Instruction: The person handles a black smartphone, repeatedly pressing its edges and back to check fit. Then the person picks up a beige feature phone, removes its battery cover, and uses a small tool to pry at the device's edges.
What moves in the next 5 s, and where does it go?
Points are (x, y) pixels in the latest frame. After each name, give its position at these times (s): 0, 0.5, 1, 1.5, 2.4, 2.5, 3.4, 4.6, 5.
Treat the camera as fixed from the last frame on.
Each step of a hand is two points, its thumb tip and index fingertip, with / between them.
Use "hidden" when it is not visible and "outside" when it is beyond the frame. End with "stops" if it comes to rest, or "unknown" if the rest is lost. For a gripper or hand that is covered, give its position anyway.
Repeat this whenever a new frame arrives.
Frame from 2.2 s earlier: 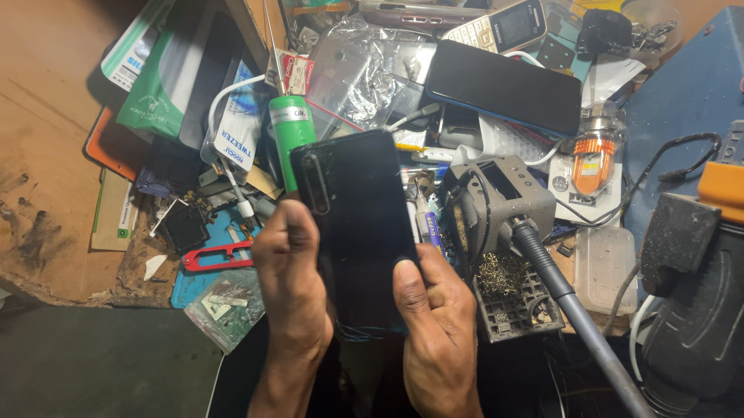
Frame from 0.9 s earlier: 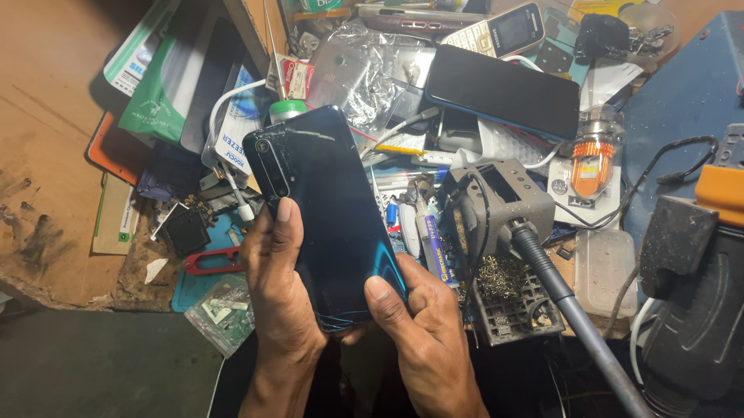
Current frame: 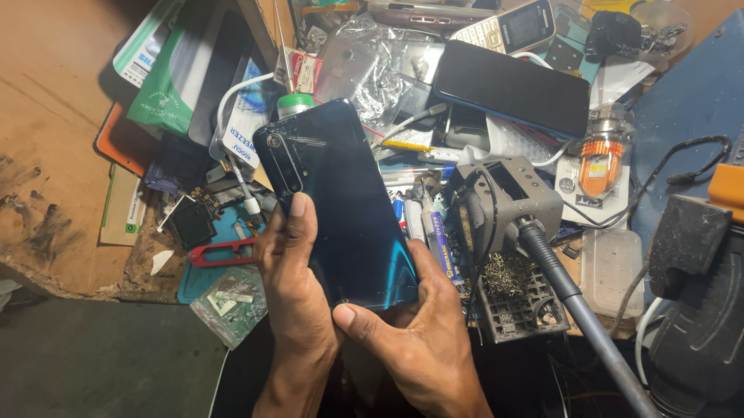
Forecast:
black smartphone with cracked blue-sheen back: (337, 209) (337, 211) (348, 213) (367, 226) (367, 245) (364, 248) (360, 265) (315, 206) (349, 159)
left hand: (298, 198)/(323, 215) (295, 195)/(324, 214) (311, 209)/(332, 223) (335, 204)/(346, 244) (406, 232)/(342, 145) (407, 227)/(353, 157) (333, 202)/(332, 193) (194, 183)/(216, 196) (229, 170)/(243, 165)
right hand: (337, 310)/(390, 231) (398, 258)/(367, 257) (413, 269)/(391, 255) (425, 263)/(395, 281) (403, 273)/(410, 280) (396, 277)/(402, 274) (383, 280)/(396, 282) (442, 271)/(407, 232) (411, 272)/(368, 256)

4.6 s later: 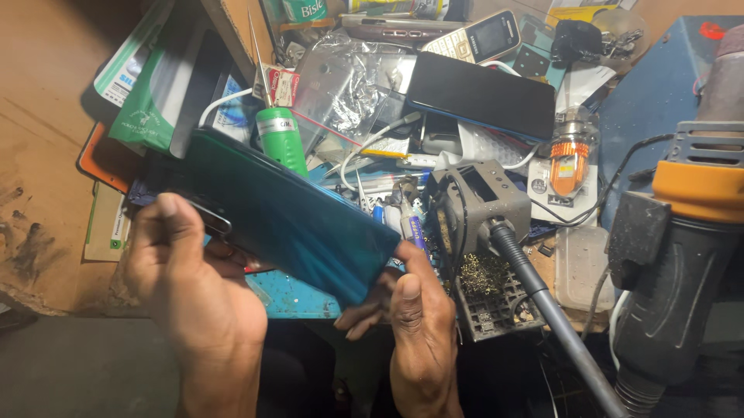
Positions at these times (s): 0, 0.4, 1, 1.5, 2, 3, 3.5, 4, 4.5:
black smartphone with cracked blue-sheen back: (291, 215) (320, 168) (458, 94) (484, 80) (481, 83) (489, 95) stops
beige feature phone: (472, 42) (472, 42) (472, 42) (472, 42) (472, 42) (472, 42) (487, 41) (489, 39) outside
left hand: (167, 197)/(190, 209) (201, 183)/(216, 178) (371, 84)/(374, 85) (409, 67)/(412, 67) (425, 67)/(415, 76) (467, 44)/(461, 29) (493, 40)/(479, 22) (497, 40)/(483, 15) outside
right hand: (412, 273)/(382, 236) (383, 275)/(345, 261) (375, 273)/(367, 282) (371, 273)/(373, 299) (370, 272)/(363, 297) (370, 269)/(357, 268) (368, 272)/(361, 287) (368, 271)/(358, 279) (375, 263)/(355, 286)

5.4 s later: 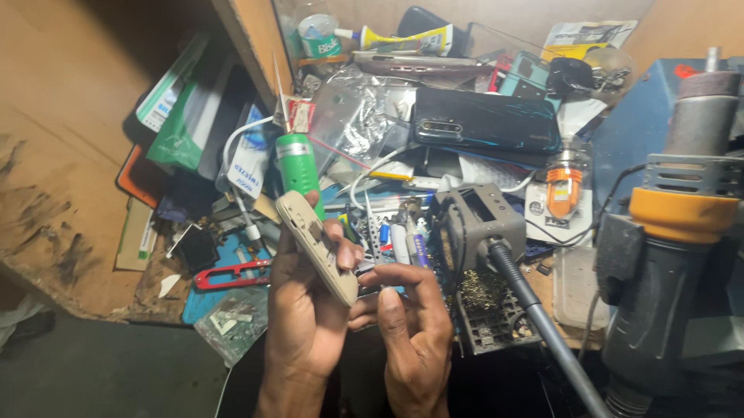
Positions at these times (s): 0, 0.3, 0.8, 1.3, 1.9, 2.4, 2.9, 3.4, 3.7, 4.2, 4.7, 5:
beige feature phone: (316, 247) (312, 260) (323, 264) (328, 261) (349, 252) (344, 258) (339, 250) (257, 248) (334, 265) (245, 278) (270, 290) (278, 291)
small black glue cap: hidden hidden hidden hidden hidden hidden hidden (326, 271) (326, 271) (326, 271) (345, 268) (356, 266)
left hand: (307, 249)/(315, 198) (315, 254)/(317, 210) (269, 237)/(301, 224) (323, 256)/(297, 201) (364, 297)/(315, 185) (378, 308)/(320, 193) (371, 287)/(316, 188) (259, 241)/(220, 193) (355, 268)/(304, 208) (237, 250)/(213, 215) (239, 249)/(261, 215) (256, 244)/(270, 222)
right hand: (387, 292)/(378, 270) (328, 316)/(348, 279) (355, 316)/(365, 288) (372, 309)/(367, 284) (381, 310)/(375, 273) (371, 308)/(367, 269) (371, 305)/(366, 270) (416, 285)/(414, 275) (371, 308)/(365, 273) (371, 293)/(360, 273) (343, 278)/(336, 270) (339, 281)/(338, 267)

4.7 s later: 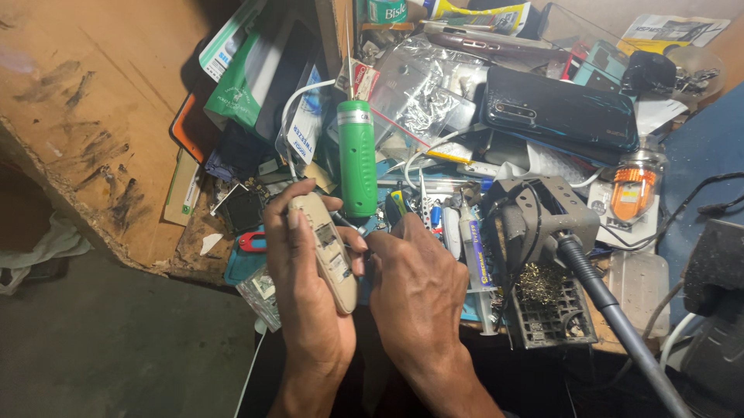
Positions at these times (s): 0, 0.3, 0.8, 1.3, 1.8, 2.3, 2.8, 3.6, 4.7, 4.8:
beige feature phone: (324, 253) (332, 256) (366, 249) (359, 252) (344, 246) (343, 235) (375, 252) (390, 261) stops
black G-21 glue tube: (399, 209) (399, 209) (399, 209) (399, 209) (401, 255) (388, 272) (418, 283) (431, 297) stops
small black glue cap: (387, 243) (398, 243) (415, 241) (415, 238) (414, 250) (437, 241) (495, 243) (482, 260) (481, 267) (476, 269)
left hand: (290, 214)/(310, 184) (307, 211)/(318, 192) (392, 237)/(375, 205) (385, 233)/(366, 201) (369, 219)/(349, 199) (380, 242)/(357, 195) (424, 272)/(408, 215) (435, 285)/(425, 231) (435, 282)/(432, 235) (434, 283)/(431, 235)
right hand: (381, 255)/(374, 246) (376, 257)/(378, 243) (424, 253)/(423, 232) (419, 244)/(426, 236) (420, 258)/(430, 244) (439, 257)/(447, 241) (508, 241)/(497, 229) (501, 247)/(483, 241) (496, 252)/(476, 250) (491, 257)/(470, 252)

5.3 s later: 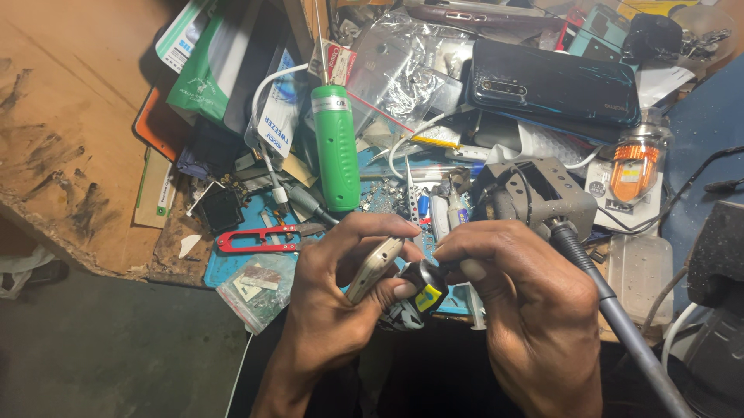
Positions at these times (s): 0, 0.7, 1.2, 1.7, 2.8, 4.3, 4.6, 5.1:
beige feature phone: (373, 271) (399, 295) (316, 244) (288, 250) (312, 244) (379, 179) (384, 195) (377, 203)
black G-21 glue tube: (416, 296) (433, 297) (385, 245) (360, 251) (398, 229) (461, 38) outside outside
small black glue cap: (453, 273) hidden hidden (327, 170) (403, 136) hidden outside hidden
left hand: (415, 285)/(412, 230) (411, 290)/(430, 248) (377, 236)/(344, 210) (337, 226)/(282, 187) (306, 206)/(299, 179) (351, 138)/(363, 114) (361, 154)/(374, 131) (321, 167)/(365, 132)
right hand: (461, 257)/(445, 249) (456, 255)/(462, 263) (428, 252)/(423, 246) (369, 293)/(376, 260) (405, 266)/(410, 243) (440, 70)/(461, 27) (452, 13)/outside (456, 10)/outside

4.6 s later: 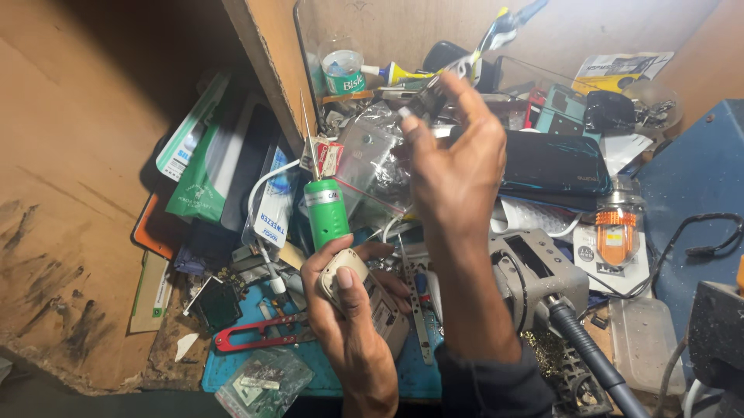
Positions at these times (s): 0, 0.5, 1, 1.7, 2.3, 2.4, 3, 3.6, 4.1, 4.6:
beige feature phone: (366, 302) (360, 311) (360, 306) (321, 321) (253, 335) (256, 336) (348, 355) (353, 351) (347, 347) (354, 346)
black G-21 glue tube: (465, 67) (486, 101) stops
perforated metal tweezers: (418, 316) (418, 316) (418, 316) (418, 316) (418, 316) (418, 316) (383, 291) (388, 296) (398, 304) (419, 375)
left hand: (340, 268)/(351, 236) (302, 288)/(343, 238) (311, 289)/(323, 234) (311, 313)/(275, 259) (223, 327)/(222, 261) (226, 325)/(225, 260) (355, 348)/(328, 261) (362, 342)/(331, 260) (362, 335)/(326, 259) (345, 316)/(340, 264)
right hand: (411, 125)/(446, 78) (413, 134)/(459, 67) (399, 274)/(389, 260) (396, 358)/(393, 335) (405, 335)/(409, 299) (401, 322)/(404, 291) (394, 295)/(401, 261) (392, 285)/(392, 257) (392, 293)/(393, 272) (412, 377)/(411, 350)

